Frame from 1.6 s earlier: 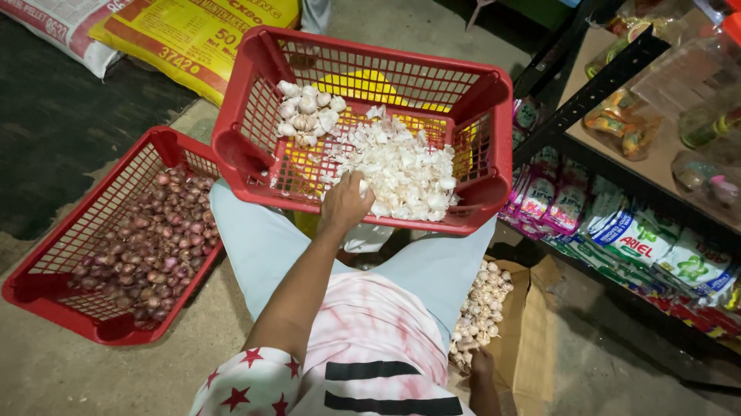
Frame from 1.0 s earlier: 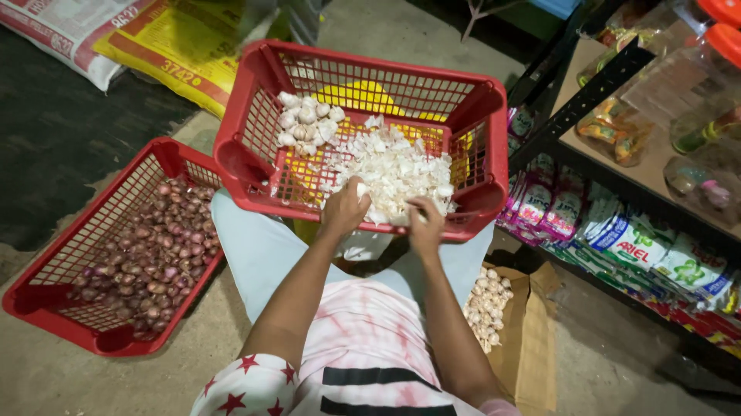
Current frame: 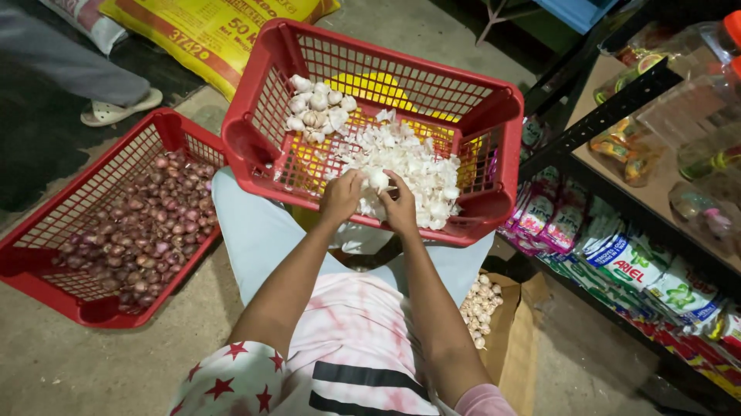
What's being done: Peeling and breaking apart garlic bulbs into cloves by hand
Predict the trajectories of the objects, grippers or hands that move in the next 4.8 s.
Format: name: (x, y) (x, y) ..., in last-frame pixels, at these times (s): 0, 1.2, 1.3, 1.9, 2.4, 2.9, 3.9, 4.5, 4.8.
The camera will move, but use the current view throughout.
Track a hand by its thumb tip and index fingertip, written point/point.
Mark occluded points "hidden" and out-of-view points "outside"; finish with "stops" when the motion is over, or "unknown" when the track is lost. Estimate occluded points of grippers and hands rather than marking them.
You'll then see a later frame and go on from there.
left hand: (358, 177)/(366, 174) (363, 175)/(360, 191) (362, 176)/(361, 191) (358, 179)/(359, 179) (373, 200)/(377, 182) (380, 191)/(375, 184) (372, 191)/(371, 193) (375, 189)/(370, 188) (376, 194)/(376, 183)
right hand: (379, 191)/(385, 171) (368, 196)/(372, 181) (367, 196)/(372, 180) (372, 196)/(377, 179) (382, 187)/(388, 171) (386, 189)/(383, 171) stops

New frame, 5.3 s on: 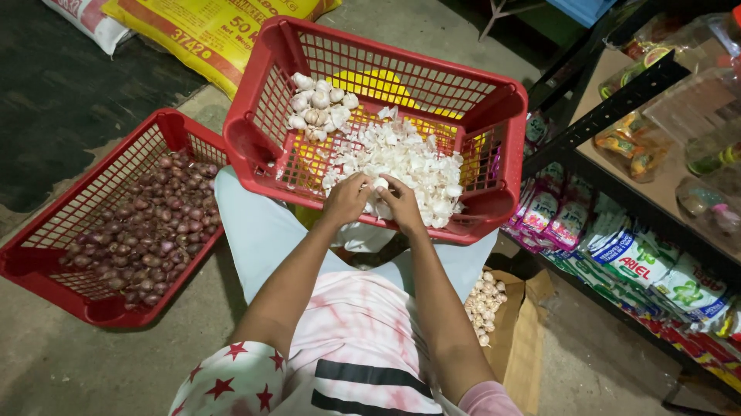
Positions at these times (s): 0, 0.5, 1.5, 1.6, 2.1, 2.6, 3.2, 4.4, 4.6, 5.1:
left hand: (370, 188)/(370, 188) (370, 192)/(367, 192) (371, 193)/(364, 197) (371, 194)/(363, 198) (372, 193)/(363, 198) (372, 190)/(364, 197) (375, 192)/(378, 181) (364, 182)/(364, 189) (356, 178)/(361, 184) (365, 187)/(368, 182)

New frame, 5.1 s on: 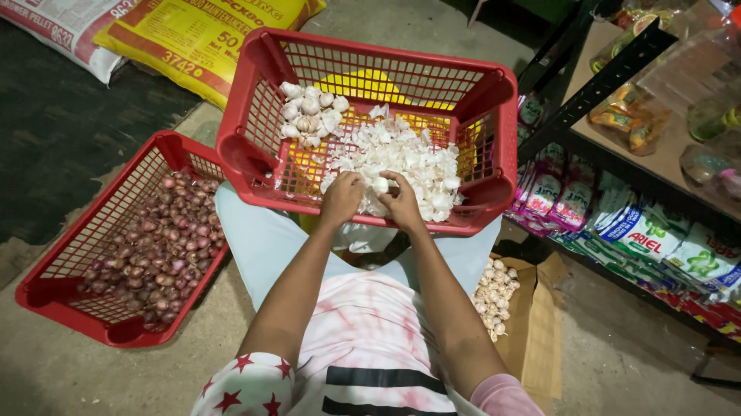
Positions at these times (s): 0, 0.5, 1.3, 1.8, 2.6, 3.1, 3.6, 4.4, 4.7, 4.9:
left hand: (361, 187)/(364, 182) (371, 195)/(372, 184) (361, 187)/(360, 188) (354, 183)/(353, 184) (373, 200)/(373, 177) (373, 197)/(373, 183) (369, 193)/(369, 186) (365, 193)/(367, 176) (367, 187)/(370, 176) (373, 189)/(370, 179)
right hand: (379, 196)/(382, 173) (374, 200)/(372, 177) (372, 203)/(368, 181) (379, 195)/(379, 176) (381, 196)/(379, 174) (376, 194)/(383, 174) (377, 190)/(383, 174) (389, 185)/(390, 169) (382, 188)/(385, 171) (378, 194)/(381, 174)

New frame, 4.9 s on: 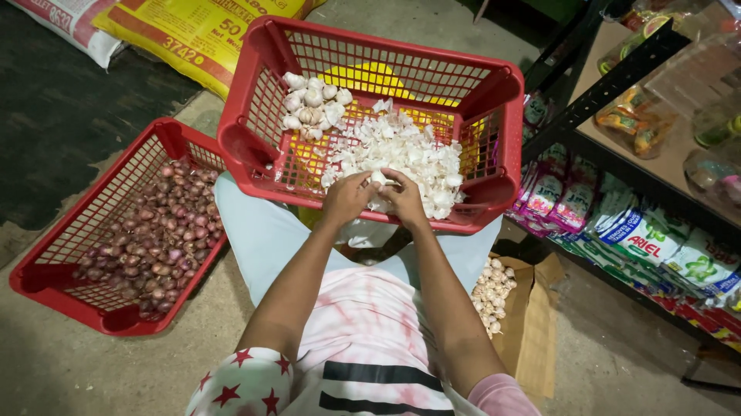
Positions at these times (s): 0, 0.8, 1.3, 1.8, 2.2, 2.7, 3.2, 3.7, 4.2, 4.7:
left hand: (375, 183)/(372, 173) (372, 182)/(374, 177) (370, 185)/(369, 186) (359, 179)/(366, 177) (361, 178)/(366, 177) (380, 192)/(380, 172) (373, 191)/(367, 172) (373, 189)/(372, 169) (375, 197)/(377, 174) (379, 199)/(377, 177)

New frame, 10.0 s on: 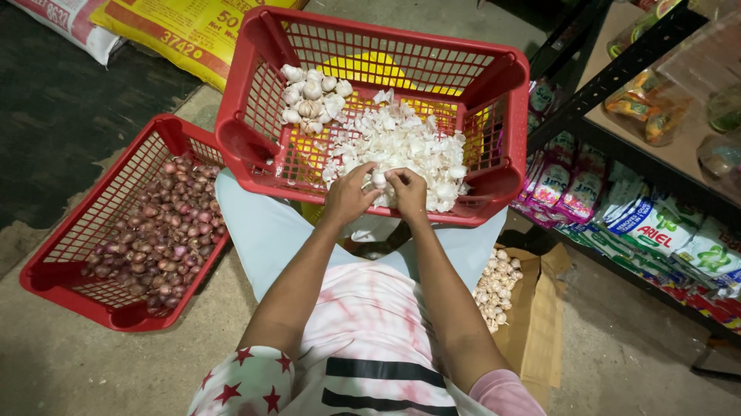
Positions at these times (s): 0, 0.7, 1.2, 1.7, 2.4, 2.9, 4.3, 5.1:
left hand: (378, 195)/(376, 166) (376, 192)/(376, 167) (371, 194)/(377, 170) (383, 193)/(377, 167) (381, 194)/(378, 168) (376, 197)/(378, 171) (371, 188)/(372, 184) (369, 186)/(365, 192)
right hand: (386, 173)/(387, 172) (406, 168)/(407, 166) (378, 178)/(383, 164) (381, 179)/(383, 170) (391, 172)/(391, 166) (376, 180)/(378, 172) (386, 178)/(383, 172) (382, 179)/(378, 173)

